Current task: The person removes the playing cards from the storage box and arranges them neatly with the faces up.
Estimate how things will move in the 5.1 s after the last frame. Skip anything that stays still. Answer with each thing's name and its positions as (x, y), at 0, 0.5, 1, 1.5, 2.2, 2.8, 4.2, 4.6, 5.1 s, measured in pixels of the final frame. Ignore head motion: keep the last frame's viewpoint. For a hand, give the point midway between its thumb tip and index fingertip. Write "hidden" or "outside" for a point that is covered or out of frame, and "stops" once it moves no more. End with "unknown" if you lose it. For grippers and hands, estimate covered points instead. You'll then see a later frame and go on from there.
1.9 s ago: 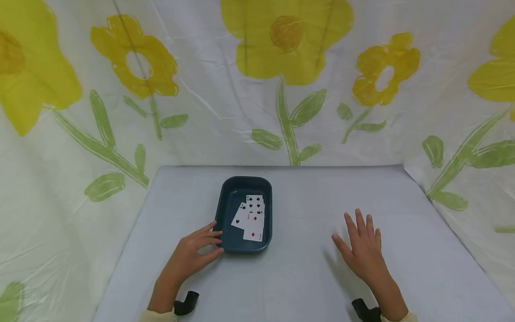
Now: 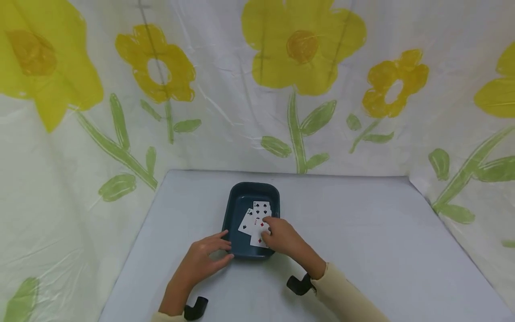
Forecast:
two of diamonds card: (260, 233) (258, 228) (243, 232) (237, 230) (238, 229) (237, 229) (237, 224) stops
right hand: (259, 228) (251, 246) (240, 244) (231, 237) (241, 222) (244, 221) stops

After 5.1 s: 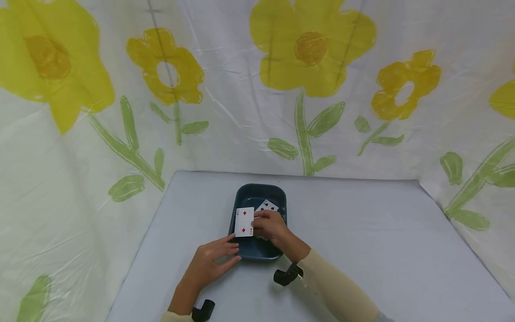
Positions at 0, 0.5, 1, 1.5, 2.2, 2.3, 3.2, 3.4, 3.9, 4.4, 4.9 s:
two of diamonds card: (244, 222) (266, 208) (302, 205) (302, 212) stops
right hand: (249, 219) (271, 206) (307, 204) (305, 210) (307, 211) (308, 211) (308, 206) (300, 203) (273, 206) (265, 208) (269, 202)

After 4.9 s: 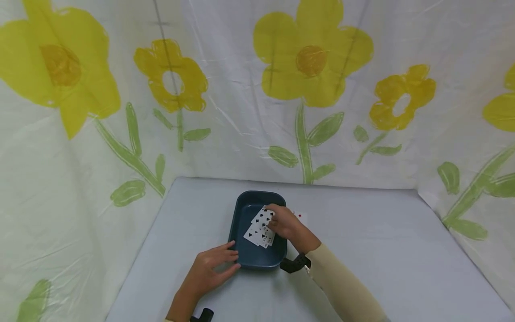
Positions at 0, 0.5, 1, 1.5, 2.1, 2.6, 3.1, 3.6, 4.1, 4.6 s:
six of spades card: (263, 217) (261, 216) (258, 216) (253, 217) (246, 218) (245, 217) (247, 219) (246, 219) (245, 218) (250, 214)
right hand: (269, 209) (267, 204) (262, 204) (263, 204) (257, 206) (258, 205) (257, 210) (250, 214) (249, 215) (254, 211)

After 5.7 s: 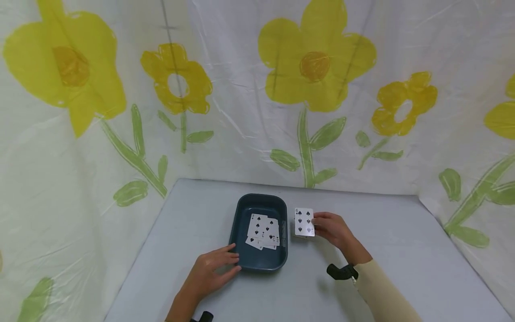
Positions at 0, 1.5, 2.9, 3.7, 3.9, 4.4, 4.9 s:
six of spades card: (304, 222) (323, 228) stops
right hand: (310, 219) (332, 223) (289, 206) (266, 209) (265, 210) (261, 213) (257, 213)

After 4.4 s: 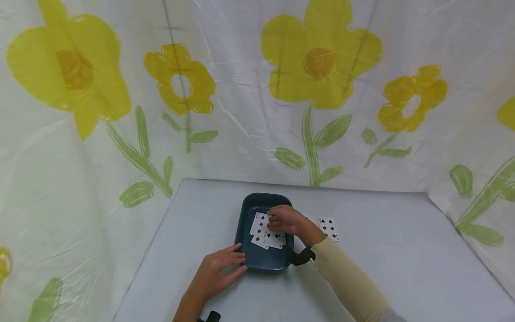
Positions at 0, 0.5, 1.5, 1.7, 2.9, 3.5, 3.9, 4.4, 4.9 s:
three of spades card: (260, 224) (259, 224) (255, 226) (252, 226) (252, 227) (250, 226) (250, 226) (252, 222) (265, 215)
right hand: (266, 212) (262, 213) (264, 211) (263, 211) (254, 219) (251, 222) (252, 221) (256, 217) (267, 211)

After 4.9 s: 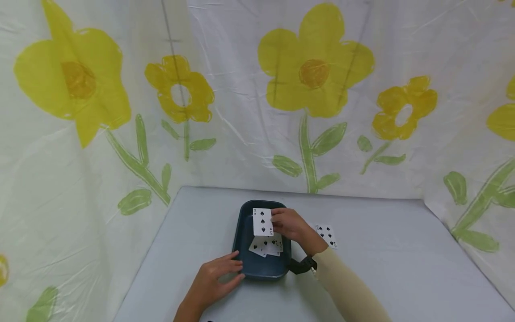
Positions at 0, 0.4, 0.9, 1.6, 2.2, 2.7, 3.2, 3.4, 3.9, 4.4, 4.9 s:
three of spades card: (263, 222) (280, 221) (305, 222) (336, 233) (349, 236) (351, 236) (351, 236) (351, 236) (350, 240) (350, 240) hidden
right hand: (265, 217) (283, 215) (309, 218) (341, 228) (353, 229) (357, 230) (358, 229) (359, 229) (358, 228) (338, 218) (308, 210)

